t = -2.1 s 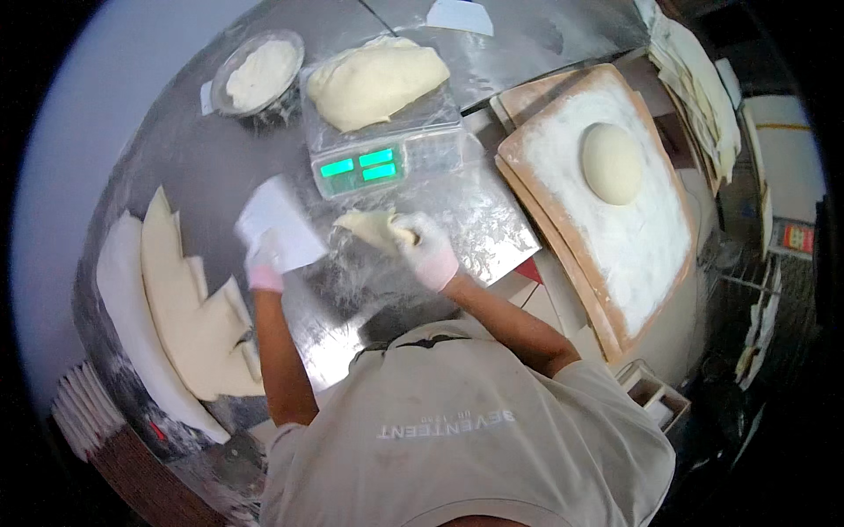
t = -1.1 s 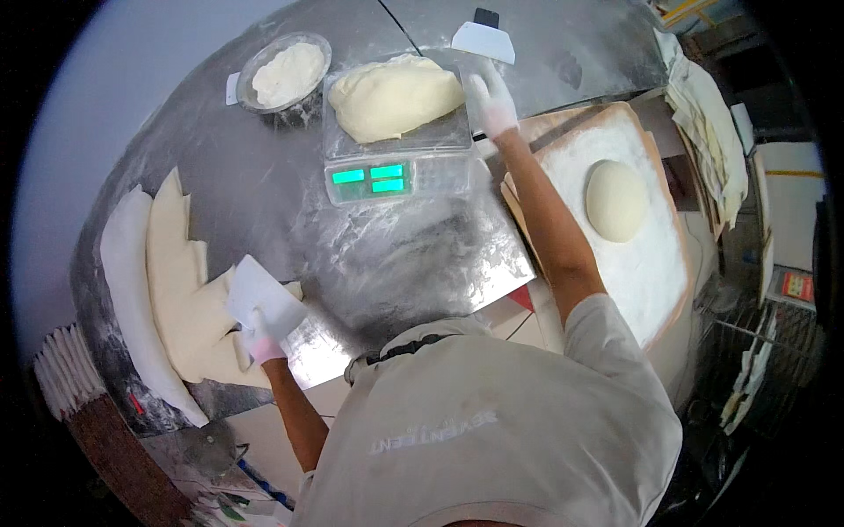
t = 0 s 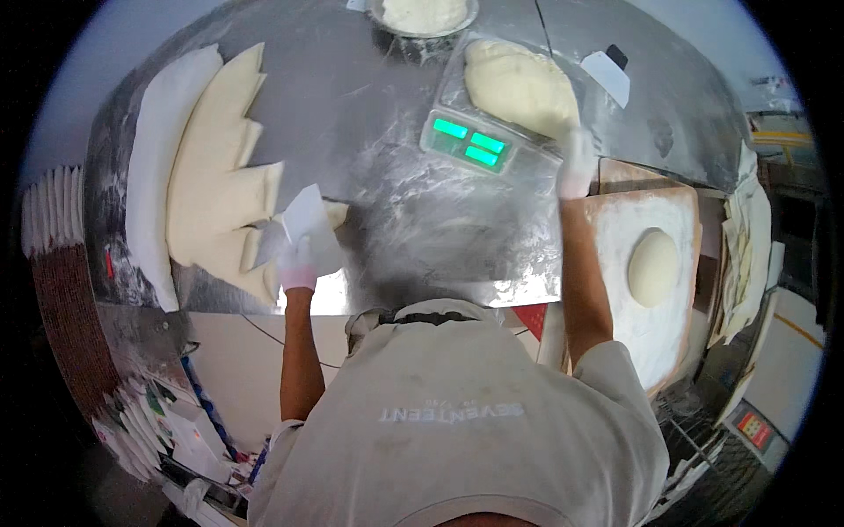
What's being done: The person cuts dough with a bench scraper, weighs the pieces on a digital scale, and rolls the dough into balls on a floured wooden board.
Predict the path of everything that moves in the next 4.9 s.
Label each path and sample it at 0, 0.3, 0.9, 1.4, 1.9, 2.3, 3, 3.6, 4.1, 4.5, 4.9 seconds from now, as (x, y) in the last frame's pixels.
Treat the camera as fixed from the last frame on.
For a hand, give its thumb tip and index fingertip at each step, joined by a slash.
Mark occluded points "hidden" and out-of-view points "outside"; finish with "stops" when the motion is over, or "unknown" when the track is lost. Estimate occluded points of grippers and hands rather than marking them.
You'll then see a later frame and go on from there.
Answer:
white plastic bench scraper: (311, 229) (320, 221) (349, 210) (335, 244) (327, 243) (332, 262) (384, 173) hidden hidden (328, 215) (321, 220)
large lump of dough: (520, 87) (520, 87) (520, 87) (520, 87) (520, 87) (520, 87) (520, 87) (545, 114) (527, 223) (448, 241) (446, 240)
tiny scrap of dough: hidden (338, 216) (570, 117) (542, 100) (542, 100) (542, 100) (542, 100) hidden hidden hidden hidden
left hand: (289, 231)/(287, 233) (298, 225)/(293, 234) (318, 217)/(324, 206) (310, 255)/(308, 249) (303, 256)/(299, 251) (313, 277)/(317, 261) (358, 170)/(354, 162) (503, 87)/(503, 85) (459, 169)/(459, 155) (308, 209)/(296, 202) (403, 206)/(391, 179)
right hand: (541, 136)/(542, 122) (385, 217)/(383, 207) (521, 117)/(535, 102) (471, 224)/(479, 204) (461, 259)/(464, 245) (473, 261)/(470, 251) (548, 205)/(564, 189) (570, 125)/(569, 115) (541, 235)/(546, 214) (496, 246)/(508, 220) (450, 206)/(463, 176)

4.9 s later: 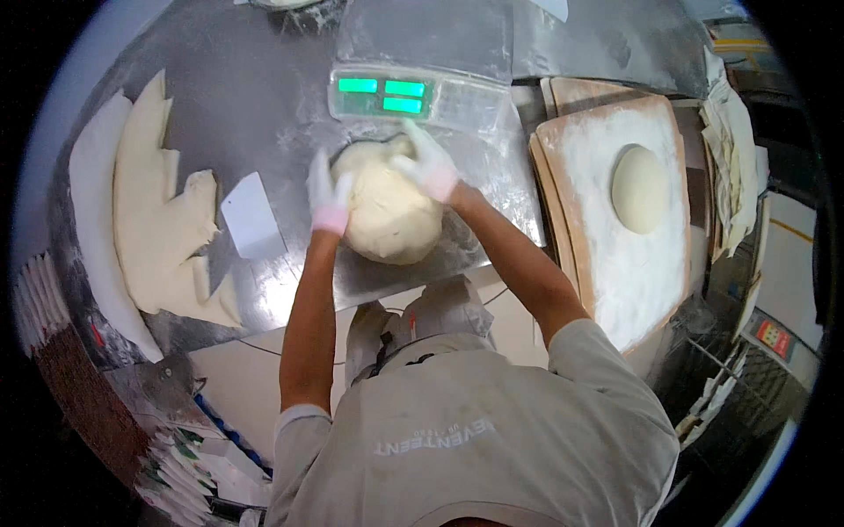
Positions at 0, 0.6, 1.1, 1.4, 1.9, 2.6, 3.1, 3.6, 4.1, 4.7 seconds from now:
large lump of dough: (386, 202) (394, 207) (369, 208) (372, 209) (380, 248) (380, 219) (380, 248) (390, 222) (381, 212) (387, 257)
left hand: (330, 176)/(310, 151) (379, 223)/(383, 200) (350, 215)/(336, 181) (319, 158)/(304, 135) (358, 287)/(363, 262) (348, 217)/(337, 184) (355, 229)/(356, 211) (352, 202)/(367, 181) (361, 216)/(352, 184) (368, 296)/(371, 278)
right hand: (382, 161)/(390, 124) (395, 226)/(401, 198) (351, 213)/(351, 174) (350, 181)/(361, 135) (382, 280)/(376, 256) (349, 211)/(348, 173) (363, 222)/(365, 203) (376, 222)/(387, 195) (369, 215)/(370, 177) (378, 299)/(375, 281)

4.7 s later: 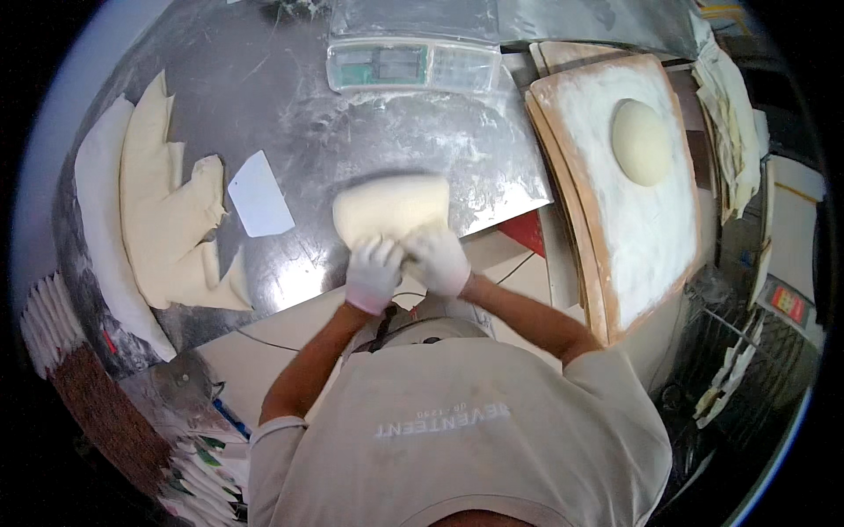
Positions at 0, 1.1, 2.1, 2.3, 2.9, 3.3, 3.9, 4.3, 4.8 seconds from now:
large lump of dough: (392, 213) (382, 163) (383, 179) (376, 174) (379, 196) (375, 145) (375, 163) (376, 175) (365, 150)
left hand: (376, 257)/(377, 238) (337, 137)/(333, 104) (360, 177)/(363, 143) (361, 168)/(354, 137) (361, 208)/(364, 195) (367, 158)/(371, 136) (350, 168)/(344, 137) (348, 128)/(344, 117) (358, 172)/(363, 151)
right hand: (386, 257)/(382, 238) (367, 132)/(371, 96) (369, 182)/(368, 142) (361, 174)/(358, 140) (366, 210)/(362, 192) (384, 181)/(386, 151) (356, 169)/(357, 134) (348, 121)/(346, 111) (380, 186)/(373, 161)

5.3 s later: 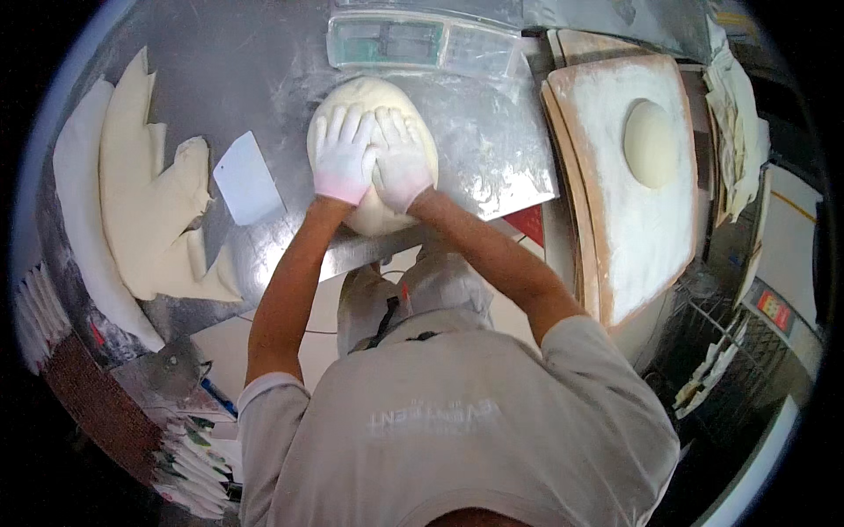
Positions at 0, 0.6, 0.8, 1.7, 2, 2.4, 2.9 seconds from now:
white plastic bench scraper: (247, 179) (247, 179) (247, 179) (249, 180) (263, 162) (368, 109) (357, 170)
large lump of dough: (373, 154) (383, 178) (390, 212) (387, 154) (387, 154) (384, 167) (412, 197)
left hand: (358, 160)/(353, 128) (359, 173)/(358, 155) (372, 257)/(382, 234) (248, 191)/(211, 183) (235, 162)/(228, 161) (330, 139)/(328, 131) (324, 190)/(319, 188)
right hand: (358, 171)/(355, 134) (364, 172)/(360, 146) (402, 258)/(386, 236) (309, 263)/(297, 229) (282, 230)/(274, 189) (382, 176)/(393, 136) (444, 198)/(457, 163)

